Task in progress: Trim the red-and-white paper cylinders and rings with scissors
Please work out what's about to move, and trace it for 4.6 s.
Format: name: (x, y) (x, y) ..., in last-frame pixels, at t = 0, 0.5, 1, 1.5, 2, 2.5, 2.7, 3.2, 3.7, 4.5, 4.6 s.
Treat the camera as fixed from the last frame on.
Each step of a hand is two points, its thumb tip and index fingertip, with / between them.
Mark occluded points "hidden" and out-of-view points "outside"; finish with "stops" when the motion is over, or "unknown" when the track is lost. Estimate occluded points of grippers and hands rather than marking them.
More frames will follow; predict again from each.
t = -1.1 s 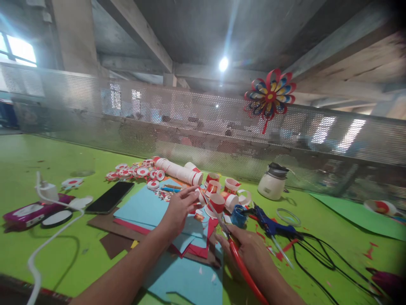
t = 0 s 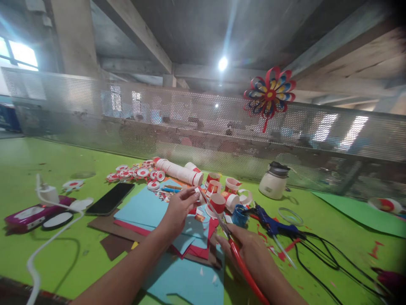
right hand: (220, 236)/(220, 236) (221, 235)/(219, 238) (226, 240)/(222, 243) (226, 239)/(220, 237) (232, 242)/(223, 240) (231, 244)/(222, 239) (231, 242)/(221, 239) (233, 244)/(225, 243) (231, 245)/(222, 241) stops

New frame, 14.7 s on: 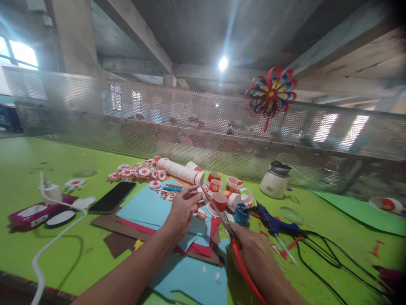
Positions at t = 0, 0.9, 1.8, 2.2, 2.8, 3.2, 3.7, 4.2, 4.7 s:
right hand: (238, 240)/(230, 241) (235, 239)/(224, 226) (237, 239)/(226, 225) (238, 239)/(227, 225) (237, 238)/(225, 228) (236, 238)/(226, 226) (239, 239)/(228, 223) stops

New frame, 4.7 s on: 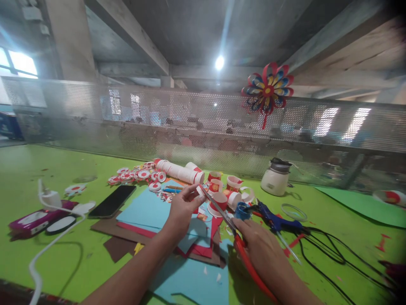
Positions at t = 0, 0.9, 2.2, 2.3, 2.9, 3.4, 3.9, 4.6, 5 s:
short red-and-white paper cup base: (201, 192) (202, 192) (200, 194) (203, 194) (197, 191) (191, 191) (190, 196) (192, 202) (184, 193)
left hand: (206, 196)/(202, 185) (205, 196)/(202, 184) (204, 194)/(200, 183) (209, 199)/(204, 183) (192, 188)/(198, 188) (189, 185)/(196, 187) (196, 198)/(192, 195) (198, 197)/(198, 198) (182, 187)/(190, 190)
right hand: (242, 238)/(229, 222) (243, 232)/(232, 223) (236, 229)/(230, 220) (236, 227)/(231, 217) (232, 229)/(227, 218) (229, 231)/(225, 220) (227, 231)/(223, 221) (230, 229)/(226, 218) (225, 236)/(220, 226)

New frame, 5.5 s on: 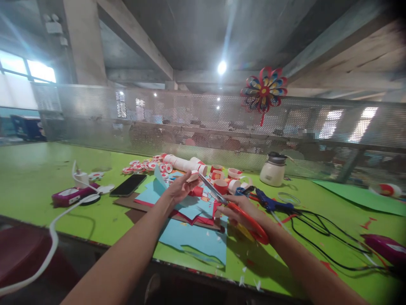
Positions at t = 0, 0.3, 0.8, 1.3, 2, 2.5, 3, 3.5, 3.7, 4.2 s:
red-handled scissors: (228, 204) (234, 207) (232, 207) (231, 205) (231, 207) (230, 211) (230, 210) (229, 211) stops
left hand: (192, 172)/(197, 174) (196, 174)/(201, 175) (193, 176)/(199, 175) (193, 173)/(199, 174) (198, 179)/(201, 176) (199, 185)/(202, 173) (199, 181)/(200, 173) (197, 184)/(197, 173) stops
right hand: (219, 208)/(218, 209) (222, 206)/(228, 217) (220, 206)/(225, 215) (222, 203)/(224, 214) (220, 207)/(219, 206) (219, 210)/(218, 204) (219, 211)/(219, 208) unknown

